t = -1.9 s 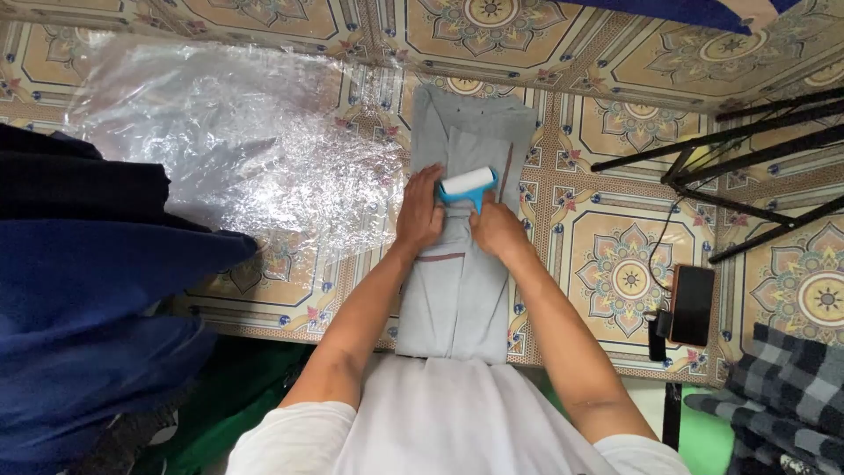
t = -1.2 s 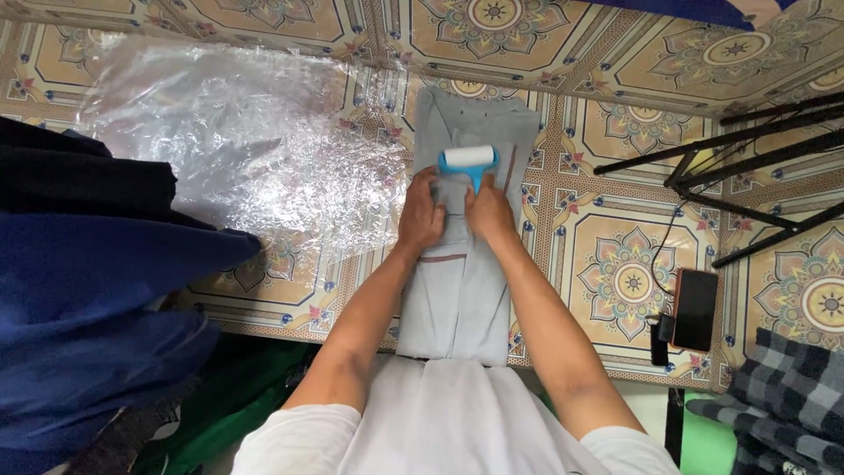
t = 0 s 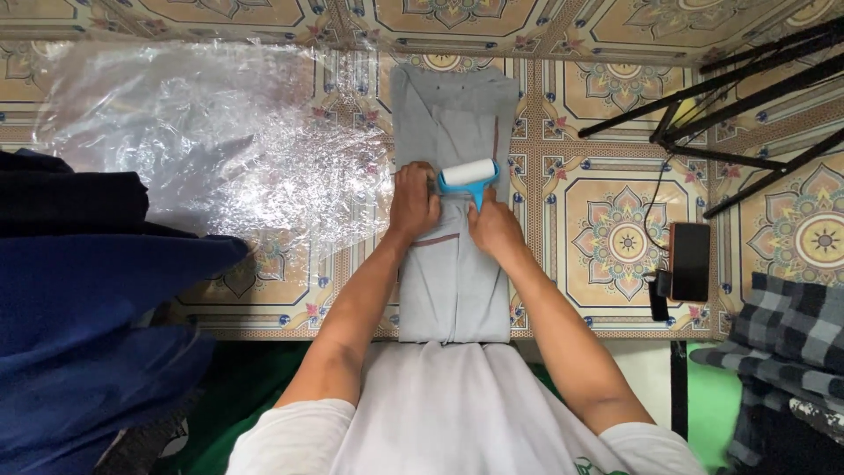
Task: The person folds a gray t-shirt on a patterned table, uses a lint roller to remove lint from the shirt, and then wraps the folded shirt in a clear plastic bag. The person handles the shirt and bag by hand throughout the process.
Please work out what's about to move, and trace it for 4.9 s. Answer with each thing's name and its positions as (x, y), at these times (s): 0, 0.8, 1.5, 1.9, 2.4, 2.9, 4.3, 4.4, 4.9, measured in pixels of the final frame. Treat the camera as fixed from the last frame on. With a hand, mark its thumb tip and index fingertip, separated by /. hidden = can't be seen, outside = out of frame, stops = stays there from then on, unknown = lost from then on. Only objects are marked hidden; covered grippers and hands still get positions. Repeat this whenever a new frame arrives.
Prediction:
gray t-shirt: (454, 208) (454, 208) (454, 208) (454, 208) (454, 208) (454, 208) (460, 235) (459, 234) (457, 175)
blue lint roller: (472, 185) (458, 109) (474, 126) (578, 172) stops
left hand: (432, 193)/(433, 180) (443, 200)/(446, 194) (442, 183)/(445, 159) (443, 189)/(443, 161) (444, 198)/(443, 168) (428, 319)/(401, 288) (473, 379)/(464, 350) (470, 366)/(466, 341) (424, 197)/(434, 213)
right hand: (473, 202)/(485, 202) (460, 129)/(473, 121) (473, 154)/(472, 152) (549, 208)/(579, 188) (458, 247)/(461, 222) (445, 259)/(459, 223) (447, 259)/(460, 223) (447, 259)/(460, 222) (485, 214)/(486, 199)

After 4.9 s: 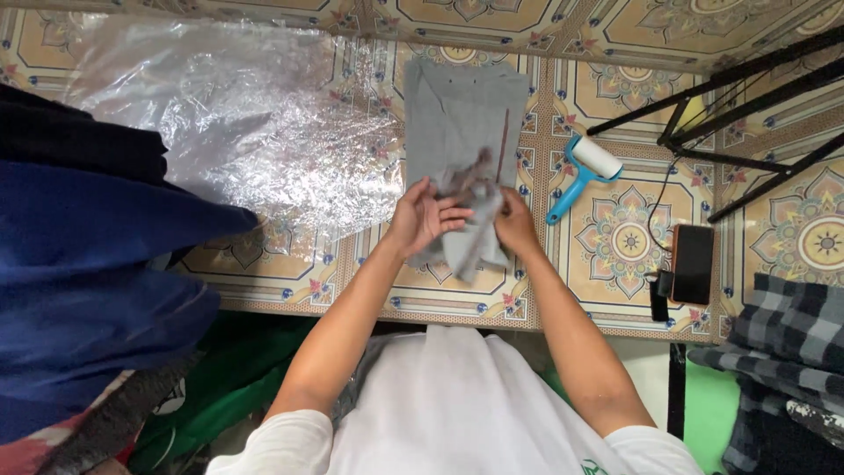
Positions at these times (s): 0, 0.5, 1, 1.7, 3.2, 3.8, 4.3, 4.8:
left hand: (430, 176)/(438, 191) (427, 206)/(432, 189) (427, 192)/(424, 172) (452, 141)/(440, 136) (466, 110)/(464, 101) (460, 67)/(448, 60) (431, 80)/(426, 81) (428, 63)/(426, 60)
right hand: (489, 202)/(490, 188) (449, 245)/(464, 245) (543, 157)/(543, 166) (531, 145)/(525, 137) (506, 79)/(524, 58) (519, 74)/(533, 65) (505, 77)/(510, 65) (525, 69)/(537, 58)

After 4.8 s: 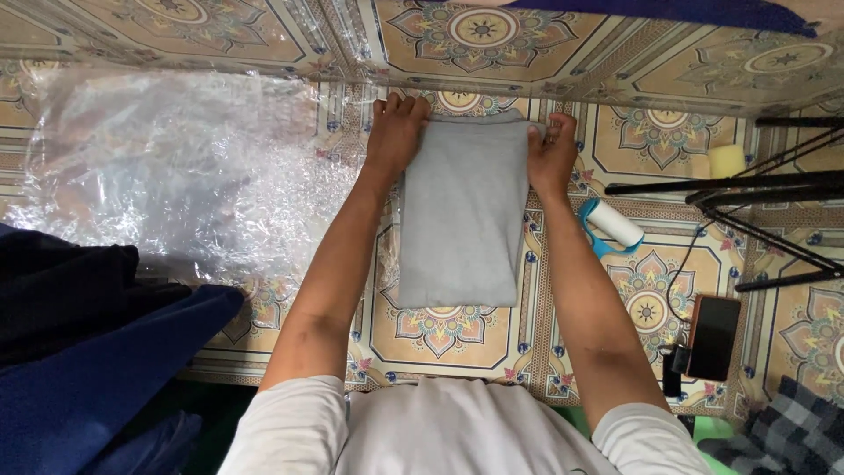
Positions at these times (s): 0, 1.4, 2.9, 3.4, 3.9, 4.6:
left hand: (426, 121)/(422, 119) (412, 129)/(404, 127) (458, 166)/(458, 136) (464, 230)/(445, 191) (453, 300)/(437, 257) (410, 313)/(415, 307)
right hand: (539, 128)/(553, 115) (520, 135)/(539, 128) (479, 173)/(483, 142) (468, 226)/(481, 191) (472, 285)/(488, 247) (509, 318)/(507, 311)

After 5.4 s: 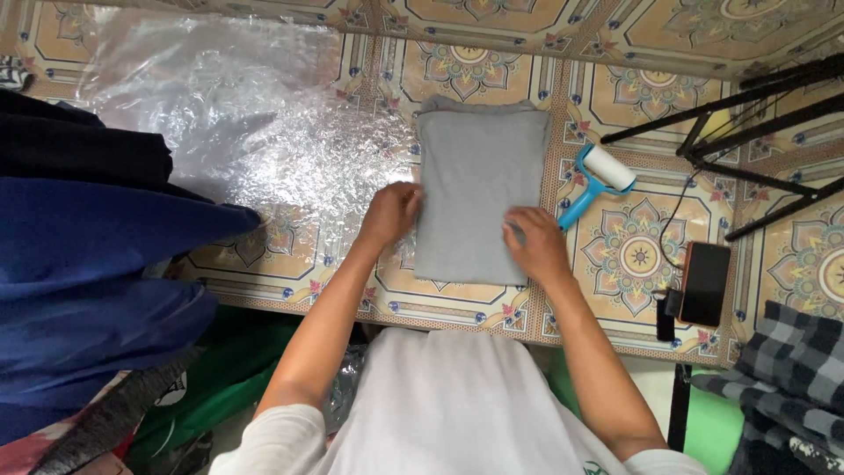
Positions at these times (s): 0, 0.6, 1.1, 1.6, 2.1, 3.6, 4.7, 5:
blue lint roller: (599, 183) (599, 183) (599, 183) (599, 183) (599, 183) (490, 227) (450, 259) (506, 263)
left hand: (419, 194)/(422, 190) (429, 108)/(431, 108) (421, 103)/(423, 98) (448, 115)/(442, 80) (467, 137)/(470, 121) (430, 251)/(417, 240) (417, 277)/(415, 273) (415, 277)/(415, 271)
right hand: (505, 227)/(504, 219) (442, 246)/(437, 227) (442, 244)/(437, 224) (441, 244)/(436, 223) (477, 183)/(478, 153) (497, 247)/(517, 211) (466, 272)/(465, 256) (526, 280)/(525, 264)

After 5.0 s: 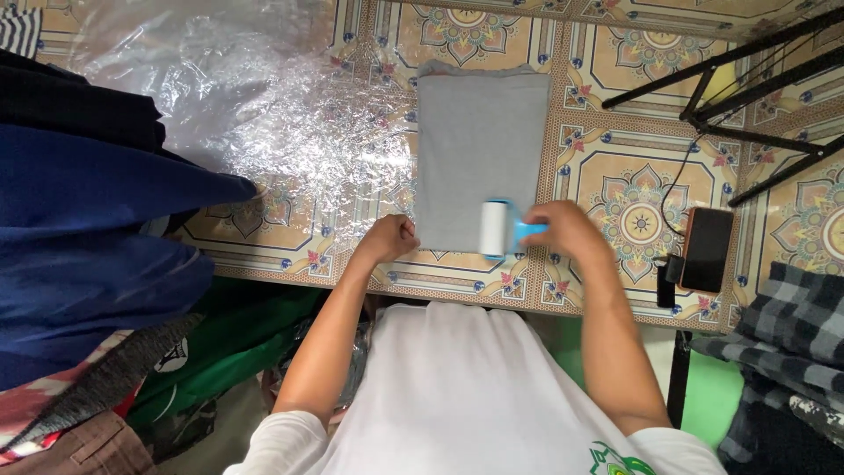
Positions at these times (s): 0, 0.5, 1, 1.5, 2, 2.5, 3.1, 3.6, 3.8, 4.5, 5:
blue lint roller: (506, 230) (454, 216) (485, 193) (526, 176) (512, 155) (474, 135) (461, 114) (526, 99) (473, 91) (551, 91) (523, 107)
left hand: (414, 246)/(414, 240) (415, 245)/(412, 241) (419, 215)/(415, 218) (420, 196)/(414, 197) (420, 175)/(412, 177) (428, 139)/(421, 144) (430, 109)/(424, 114) (431, 93)/(425, 100) (429, 87)/(425, 93) (426, 87)/(420, 83) (489, 160)/(485, 127)
right hand: (527, 245)/(525, 230) (468, 226)/(469, 211) (500, 205)/(501, 191) (539, 192)/(541, 183) (528, 175)/(529, 162) (488, 153)/(488, 137) (471, 133)/(472, 116) (540, 123)/(542, 105) (487, 112)/(488, 94) (557, 113)/(568, 102) (511, 129)/(521, 117)

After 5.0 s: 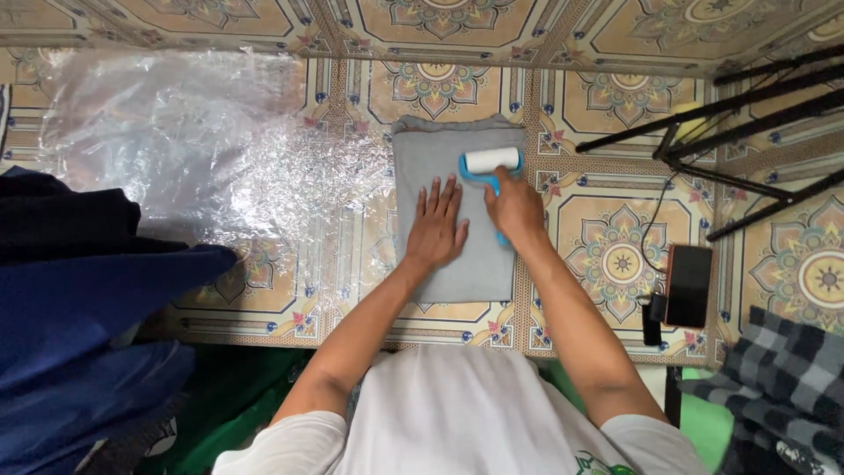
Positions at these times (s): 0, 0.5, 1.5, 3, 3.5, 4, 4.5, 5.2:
blue lint roller: (494, 173) (491, 286) (462, 284) (420, 193) (422, 277) (414, 177) (424, 302) (421, 192)
left hand: (466, 220)/(461, 187) (457, 219)/(459, 189) (400, 236)/(400, 213) (378, 220)/(382, 204) (380, 212)/(384, 205) (373, 207)/(375, 206) stops
right hand: (486, 188)/(495, 174) (485, 290)/(492, 282) (449, 294)/(455, 284) (408, 204)/(417, 191) (413, 281)/(418, 274) (403, 188)/(409, 178) (413, 307)/(419, 298) (408, 203)/(415, 193)

